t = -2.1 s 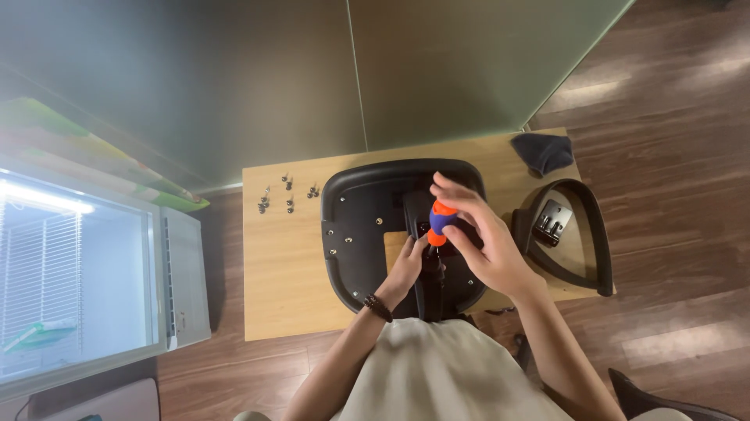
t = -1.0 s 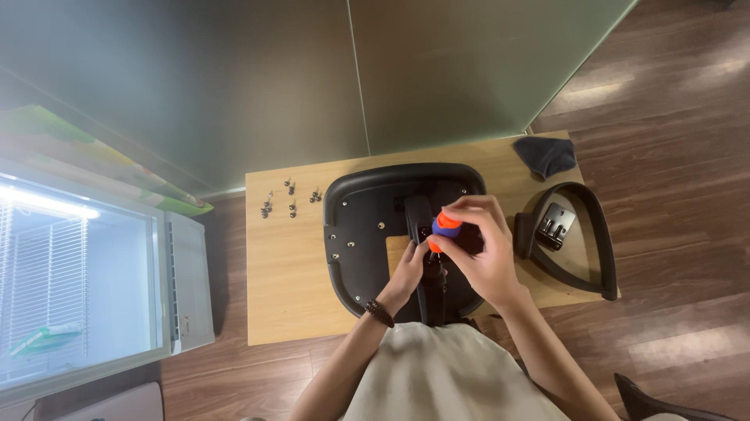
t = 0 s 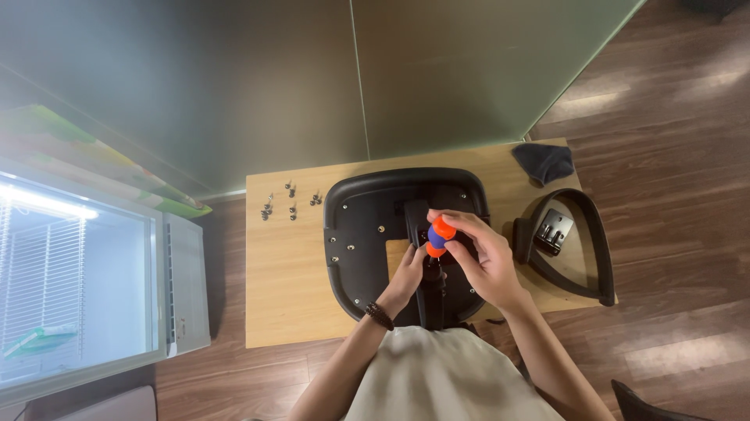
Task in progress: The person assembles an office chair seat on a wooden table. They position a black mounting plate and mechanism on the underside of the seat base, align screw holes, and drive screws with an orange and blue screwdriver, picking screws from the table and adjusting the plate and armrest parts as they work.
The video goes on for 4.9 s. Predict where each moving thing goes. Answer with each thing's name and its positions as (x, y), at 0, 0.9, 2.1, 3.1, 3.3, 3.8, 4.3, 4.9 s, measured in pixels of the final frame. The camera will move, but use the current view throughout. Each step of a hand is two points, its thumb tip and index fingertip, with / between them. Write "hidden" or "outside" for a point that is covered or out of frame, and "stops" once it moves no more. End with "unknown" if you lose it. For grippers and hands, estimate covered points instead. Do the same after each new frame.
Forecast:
right hand: (448, 244)/(442, 218) (437, 240)/(455, 214) (441, 239)/(456, 213) (450, 246)/(434, 238) (439, 245)/(431, 233) (452, 250)/(444, 224) (445, 247)/(431, 219) (450, 256)/(438, 224)

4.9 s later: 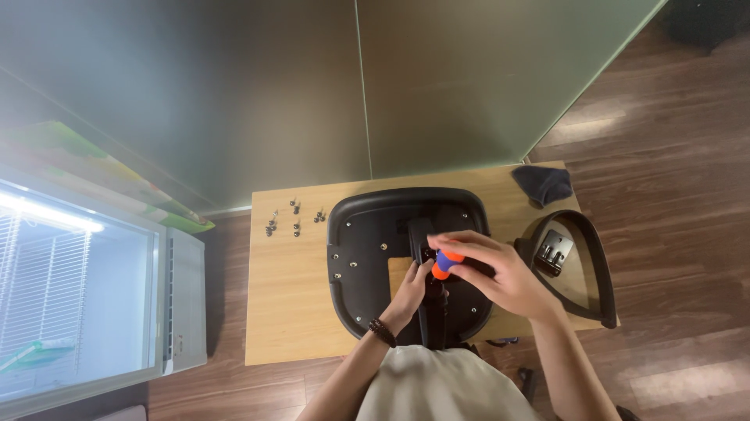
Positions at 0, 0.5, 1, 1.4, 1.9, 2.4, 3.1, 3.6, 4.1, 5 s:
orange and blue screwdriver: (445, 264) (442, 261) (435, 259) (436, 261) (442, 262) (459, 255) (449, 258) (434, 258) (523, 255) (412, 243)
black loop armrest with attached bracket: (429, 274) (428, 275) (428, 274) (427, 274) (431, 275) (429, 271) (430, 273) (430, 282) (378, 283) (270, 320)
left hand: (428, 260)/(437, 262) (424, 261)/(437, 261) (422, 260)/(434, 261) (424, 260)/(433, 262) (428, 260)/(438, 264) (430, 266)/(434, 258) (429, 262)/(436, 258) (429, 268)/(425, 257) (374, 296)/(366, 283) (289, 392)/(291, 353)
right hand: (451, 270)/(439, 239) (450, 269)/(435, 230) (437, 264)/(430, 237) (438, 265)/(433, 238) (440, 267)/(441, 240) (463, 259)/(465, 233) (447, 261)/(448, 237) (428, 264)/(428, 235) (565, 251)/(566, 215) (420, 234)/(416, 209)

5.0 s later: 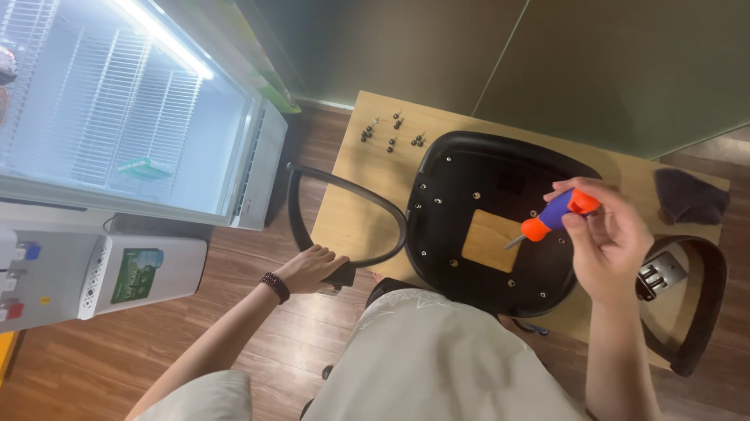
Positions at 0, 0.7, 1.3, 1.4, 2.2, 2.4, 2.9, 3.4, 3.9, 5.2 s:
orange and blue screwdriver: (548, 219) (535, 227) (523, 233) (539, 240) (602, 274) (610, 278) (609, 275) (690, 286) (579, 268) (576, 310)
black loop armrest: (677, 299) (677, 299) (677, 299) (677, 299) (677, 299) (677, 299) (681, 310) outside (689, 258) (663, 244)
black metal mounting plate: (660, 275) (660, 275) (660, 275) (660, 275) (660, 275) (660, 275) (660, 275) (660, 275) (660, 275) (625, 280)
left hand: (331, 290)/(345, 258) (338, 289)/(346, 257) (334, 274)/(344, 251) (331, 270)/(345, 248) (478, 300)/(478, 270) (473, 301)/(469, 277) (468, 303)/(461, 280) (477, 292)/(475, 270) (537, 230)/(538, 229) (517, 243)/(519, 241)
right hand: (563, 213)/(577, 184) (549, 222)/(559, 195) (532, 222)/(540, 192) (548, 211)/(550, 184) (582, 271)/(634, 276) (585, 269)/(633, 277) (589, 271)/(617, 279) (660, 280)/(677, 286) (554, 250)/(553, 232) (612, 293)/(603, 292)

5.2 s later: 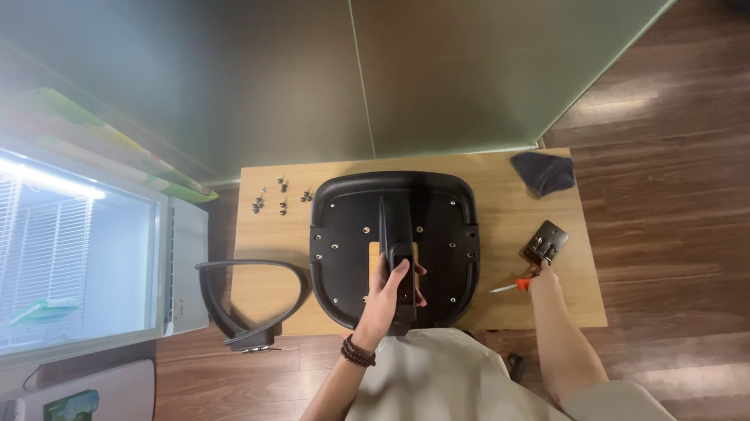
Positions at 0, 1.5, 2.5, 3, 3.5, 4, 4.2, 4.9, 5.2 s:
orange and blue screwdriver: (525, 284) (458, 249) (420, 284) (406, 283) (451, 271) (447, 308) (423, 292) (434, 304) (439, 309)
black loop armrest: (397, 257) (382, 239) (340, 263) (341, 262) (347, 265) (342, 262) (347, 256) (368, 242) (388, 240)
black metal mounting plate: (545, 243) (402, 246) (355, 273) (347, 284) (357, 270) (384, 256) (390, 246) (417, 262) (436, 259)
left hand: (404, 261)/(410, 257) (421, 257)/(408, 240) (360, 268)/(367, 242) (363, 266)/(373, 245) (379, 274)/(376, 247) (367, 262)/(369, 242) (369, 252)/(373, 236) (390, 262)/(392, 235) (331, 274)/(326, 257)
right hand: (546, 256)/(539, 259) (417, 243)/(427, 234) (398, 304)/(364, 276) (384, 309)/(357, 265) (385, 302)/(363, 254) (422, 299)/(429, 294) (398, 297)/(402, 280) (401, 279)/(410, 285) (414, 274)/(423, 280)

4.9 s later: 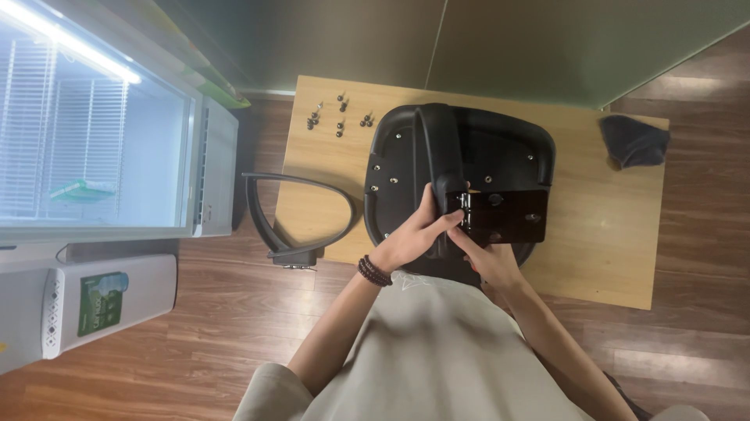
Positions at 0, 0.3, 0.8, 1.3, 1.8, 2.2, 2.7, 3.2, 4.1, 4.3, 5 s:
orange and blue screwdriver: (483, 262) (483, 267) (487, 268) (524, 249) (566, 227) (528, 219) (540, 203) (546, 198) (558, 199) (562, 198) (564, 195)
black loop armrest with attached bracket: (298, 216) (298, 216) (305, 218) (304, 223) (306, 196) (377, 176) (398, 189) (395, 185) (406, 189) stops
black loop armrest: (444, 185) (458, 186) (458, 189) (479, 202) (481, 234) (510, 249) (532, 214) (539, 215) (544, 227) (547, 226) (549, 217)
black metal mounting plate: (504, 218) (517, 216) (516, 215) (550, 212) (537, 209) (497, 220) (502, 245) (498, 240) (502, 240) (504, 240) (509, 235)
left hand: (456, 211)/(458, 182) (379, 210)/(373, 192) (306, 271)/(307, 243) (310, 282)/(311, 250) (314, 226)/(311, 206) (370, 179)/(380, 176) (388, 193)/(397, 186) (388, 179)/(401, 178) (400, 172)/(398, 170) (401, 173)/(401, 171) (402, 172)/(410, 169)
right hand: (452, 230)/(458, 237) (465, 227)/(471, 236) (465, 226)/(474, 238) (501, 237)/(514, 245) (528, 250)/(525, 227) (531, 263)/(513, 229) (558, 258)/(531, 232) (558, 259)/(535, 228) (562, 265)/(545, 230) (566, 263)/(550, 230) (564, 257)/(547, 227)

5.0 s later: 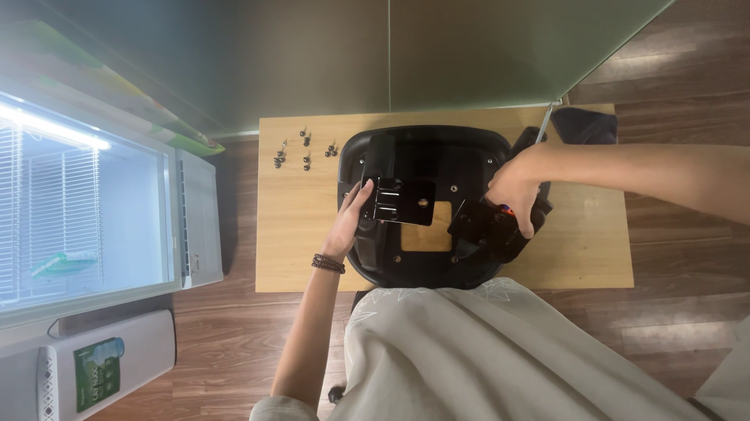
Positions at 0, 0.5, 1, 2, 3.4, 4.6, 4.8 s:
orange and blue screwdriver: (523, 178) (516, 161) (530, 175) (489, 178) (463, 214) (506, 196) (493, 209)
black loop armrest with attached bracket: (375, 199) (375, 196) (352, 198) (273, 255) (266, 258) stops
black loop armrest: (513, 201) (486, 178) (492, 192) (456, 202) (438, 264) (408, 176) (404, 189)
black metal mounting plate: (480, 225) (498, 233) (486, 227) (452, 241) (422, 229) (483, 145) (474, 158)
left hand: (367, 182)/(377, 179) (372, 182)/(382, 177) (355, 197)/(352, 181) (289, 316)/(293, 274) (449, 278)/(453, 238) (416, 188)/(405, 156) (413, 186)/(395, 150)
right hand: (533, 236)/(515, 211) (539, 223)/(517, 202) (539, 240)/(524, 206) (493, 248)/(483, 221) (466, 259)/(470, 225) (512, 136)/(515, 144) (499, 149)/(502, 161)

